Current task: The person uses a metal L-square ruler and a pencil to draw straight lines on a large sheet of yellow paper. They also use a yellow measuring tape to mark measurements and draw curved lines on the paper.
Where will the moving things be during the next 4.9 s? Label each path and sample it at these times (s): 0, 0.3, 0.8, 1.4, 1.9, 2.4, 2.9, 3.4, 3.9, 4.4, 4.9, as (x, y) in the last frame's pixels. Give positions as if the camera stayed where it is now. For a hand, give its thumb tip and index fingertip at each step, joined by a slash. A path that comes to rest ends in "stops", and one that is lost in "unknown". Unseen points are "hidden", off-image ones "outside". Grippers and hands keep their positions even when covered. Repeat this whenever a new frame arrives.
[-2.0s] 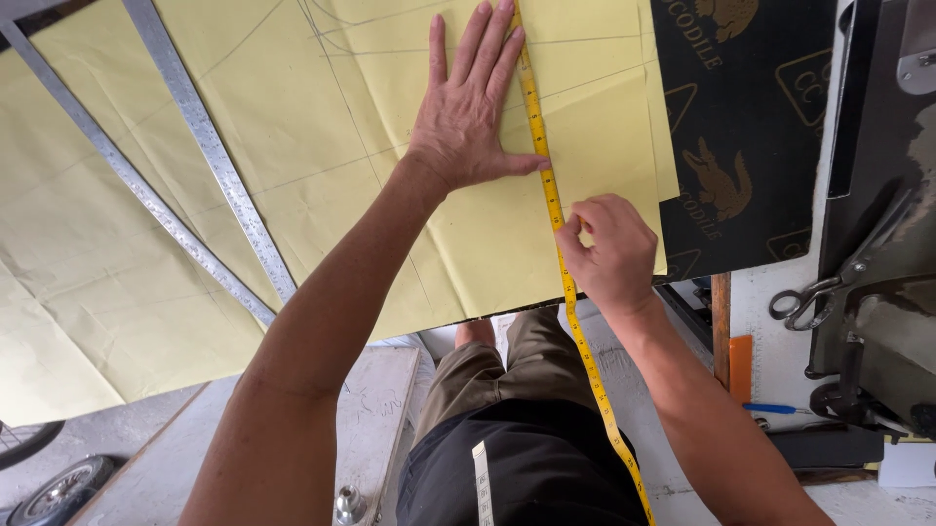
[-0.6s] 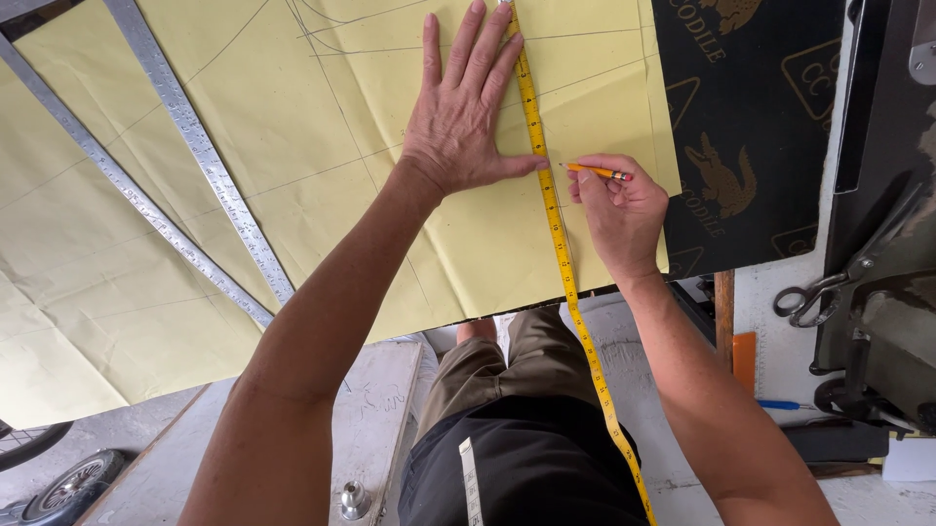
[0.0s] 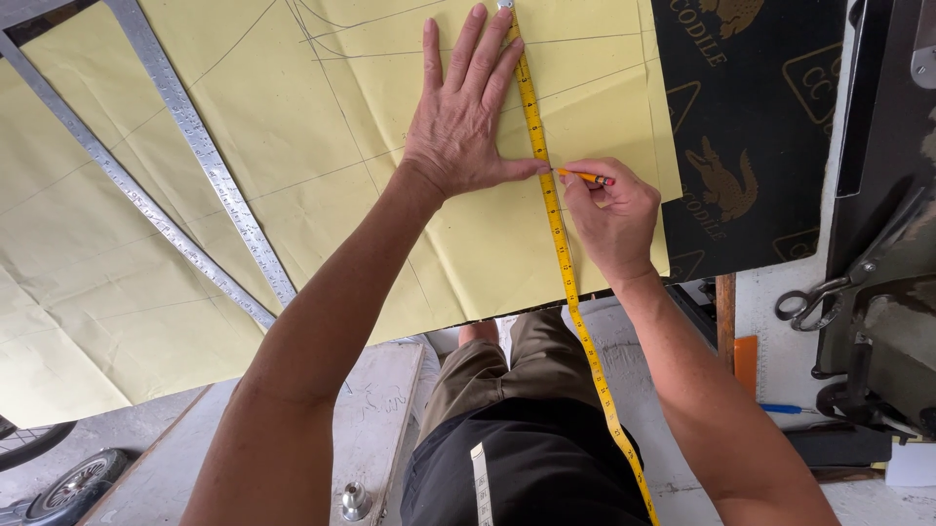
yellow measuring tape: (559, 231) (559, 236) (566, 323) (515, 212) (513, 199) (515, 199) (531, 210) (551, 204) (564, 192) (560, 225) (563, 251)
orange pencil: (585, 177) (608, 203) (622, 127) (641, 31) (635, 32) (598, 35) hidden hidden hidden hidden hidden
left hand: (561, 172)/(521, 34) (560, 167)/(525, 39) (558, 247)/(569, 230) (489, 47)/(479, 49) (485, 40)/(471, 46) (485, 38)/(470, 44) (502, 48)/(493, 60) (547, 112)/(548, 115) (572, 122)/(569, 72) (568, 136)/(562, 81) (568, 165)/(567, 83)
right hand: (573, 175)/(565, 166) (599, 192)/(587, 202) (594, 202)/(564, 214) (599, 20)/(589, 30) (609, 23)/(602, 13) (576, 31)/(571, 19) (587, 54)/(582, 85) (543, 206)/(541, 210) (557, 201)/(546, 214) (555, 272)/(565, 300) (568, 334)/(569, 322)

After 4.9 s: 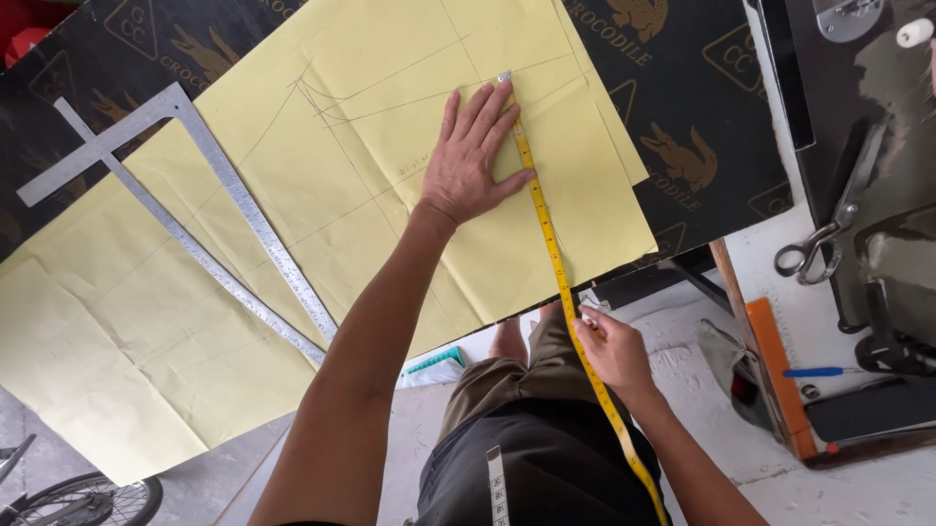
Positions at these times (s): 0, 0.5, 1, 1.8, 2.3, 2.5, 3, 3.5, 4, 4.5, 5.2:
orange pencil: hidden (620, 284) (601, 234) (584, 230) (591, 237) (588, 234) (588, 234) (587, 231) (587, 234) stops
left hand: (538, 169)/(519, 104) (535, 174)/(518, 105) (545, 200)/(521, 103) (554, 212)/(520, 103) stops
right hand: (577, 324)/(579, 315) (644, 270)/(607, 278) (589, 232)/(582, 223) (572, 227)/(567, 225) (579, 235)/(576, 232) (576, 233)/(571, 230) (574, 232)/(571, 228) (573, 232)/(571, 226) (573, 236)/(569, 223) (573, 234)/(570, 228) (577, 235)/(574, 232)

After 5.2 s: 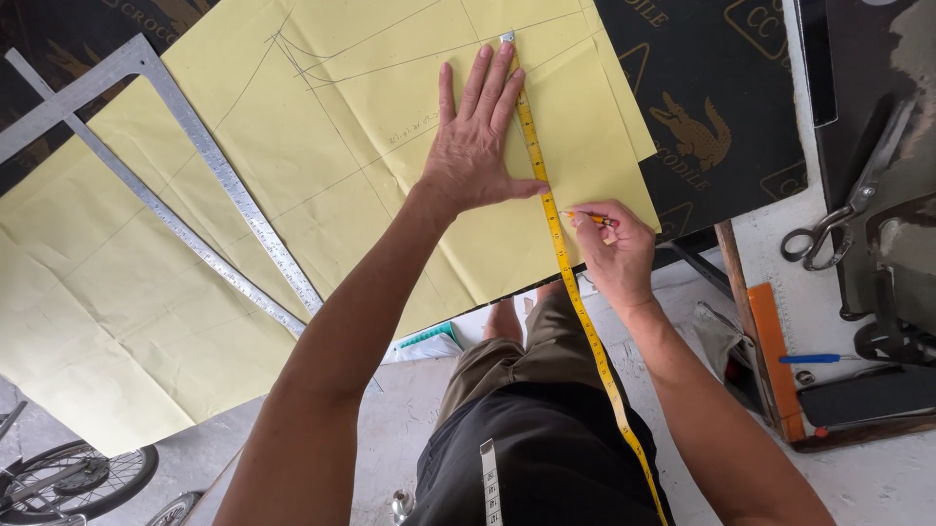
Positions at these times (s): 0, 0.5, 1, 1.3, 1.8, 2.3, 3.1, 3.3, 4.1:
yellow measuring tape: (557, 237) (559, 241) (560, 240) (562, 248) (600, 382) (600, 393) stops
orange pencil: (594, 218) (594, 228) (594, 229) (607, 256) hidden hidden hidden (628, 329) (536, 14)
metal L-square ruler: (203, 139) (203, 139) (203, 139) (203, 139) (203, 139) (253, 154) (514, 113) (519, 110) (521, 108)
left hand: (554, 192)/(521, 69) (555, 194)/(521, 70) (555, 192)/(521, 69) (553, 193)/(521, 70) (414, 316)/(389, 300) (382, 371)/(391, 358) (540, 175)/(512, 90) (543, 180)/(523, 85) (547, 180)/(514, 77)
right hand: (576, 215)/(573, 212) (578, 223)/(574, 225) (580, 226)/(574, 230) (594, 238)/(592, 246) (545, 320)/(527, 312) (352, 363)/(373, 370) (589, 332)/(584, 361) (647, 307)/(618, 299) (520, 17)/(512, 13)

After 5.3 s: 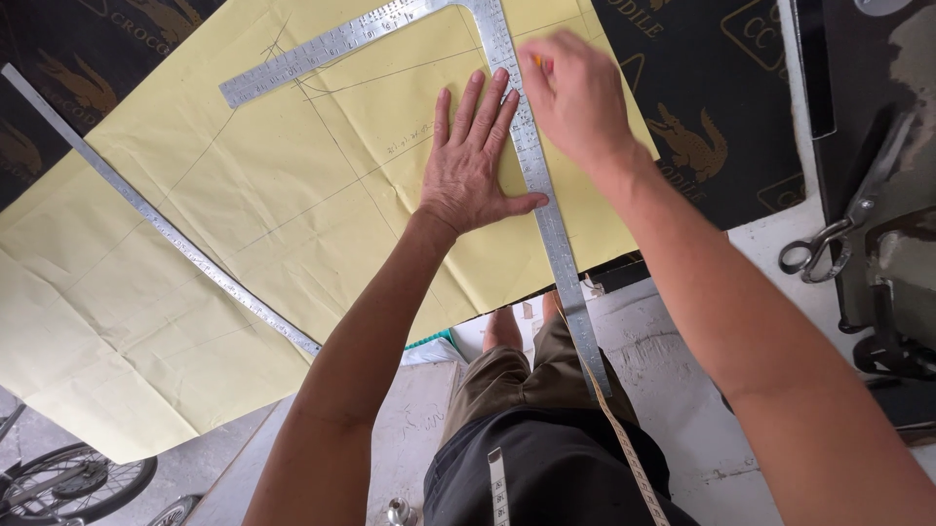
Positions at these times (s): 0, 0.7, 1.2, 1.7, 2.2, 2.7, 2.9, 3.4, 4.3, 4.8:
yellow measuring tape: (605, 409) (605, 409) (605, 409) (605, 409) (605, 409) (605, 409) (605, 409) (605, 409) (605, 409) (589, 454)
orange pencil: (541, 63) hidden hidden hidden (537, 38) (534, 39) (535, 37) hidden hidden hidden
metal L-square ruler: (528, 146) (597, 58) (551, 67) (513, 112) (513, 105) (521, 137) (522, 139) (523, 137) (570, 87) (691, 85)
left hand: (553, 202)/(516, 93) (526, 178)/(499, 106) (503, 176)/(485, 124) (539, 169)/(514, 83) (540, 167)/(516, 81) (547, 192)/(516, 83) (548, 192)/(516, 83) (546, 193)/(515, 81) (518, 222)/(492, 179) (526, 373)/(524, 361)
right hand: (524, 60)/(527, 68) (623, 262)/(635, 268) (604, 302)/(607, 312) (607, 303)/(598, 313) (540, 36)/(527, 31) (523, 32)/(515, 31) (526, 29)/(517, 31) (557, 180)/(565, 200) (625, 287)/(630, 285) (554, 373)/(574, 380)

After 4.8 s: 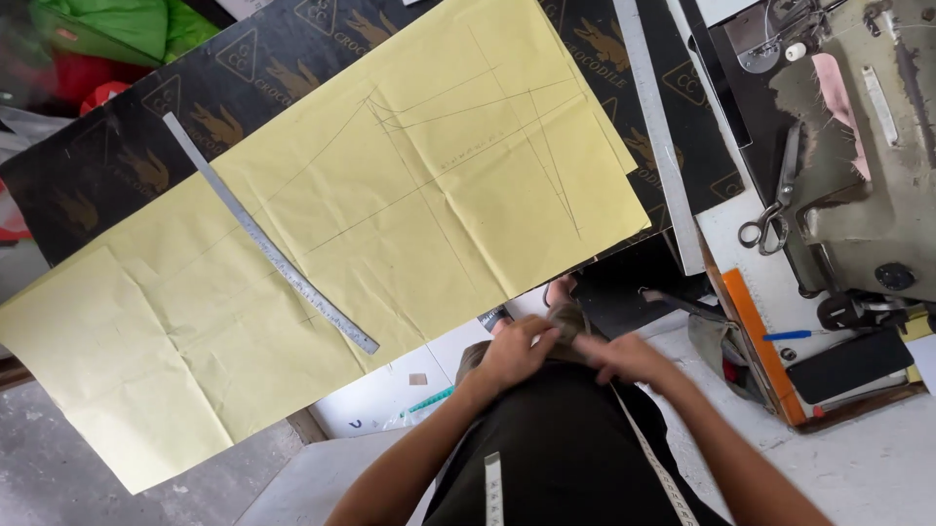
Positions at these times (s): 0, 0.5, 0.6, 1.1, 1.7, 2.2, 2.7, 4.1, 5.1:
yellow measuring tape: (622, 406) (585, 371) (614, 405) (610, 323) (571, 243) (574, 250) stops
left hand: (560, 337)/(556, 335) (583, 350)/(591, 349) (594, 347)/(603, 344) (584, 318)/(584, 329) (544, 145)/(529, 105) (549, 167)/(545, 136) (543, 140)/(531, 144) (563, 175)/(544, 120) (569, 196)/(542, 119)
right hand: (583, 342)/(599, 361) (570, 396)/(585, 384) (585, 374)/(607, 365) (627, 327)/(628, 338) (595, 311)/(597, 319) (573, 286)/(587, 283) (594, 290)/(581, 301) stops

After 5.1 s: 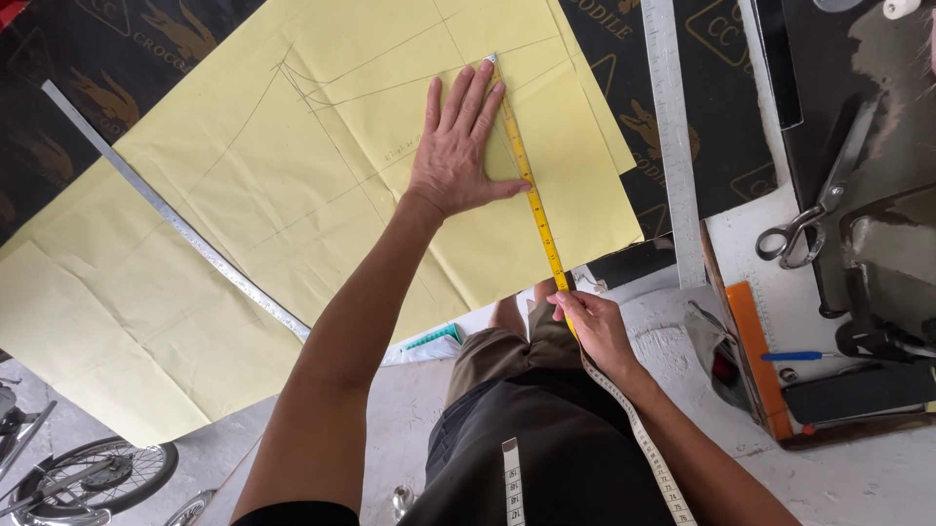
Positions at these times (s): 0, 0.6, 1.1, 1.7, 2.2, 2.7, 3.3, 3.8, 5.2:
yellow measuring tape: (551, 248) (543, 242) (539, 233) (539, 230) (547, 255) (486, 317) (354, 254) (348, 241) (377, 271)
orange pencil: hidden (617, 239) (546, 150) (546, 152) hidden hidden hidden hidden hidden
left hand: (537, 188)/(502, 83) (532, 190)/(498, 82) (529, 187)/(498, 82) (530, 187)/(498, 81) (530, 183)/(505, 120) (480, 279)/(471, 279) (256, 152)/(267, 140) (307, 174)/(279, 131) (361, 219)/(319, 184)
right hand: (560, 298)/(547, 302) (633, 220)/(610, 222) (538, 147)/(532, 147) (536, 149)/(530, 149) (568, 171)/(567, 183) (476, 305)/(480, 286) (365, 288)/(377, 310) (362, 277)/(367, 282) (389, 312)/(393, 331)

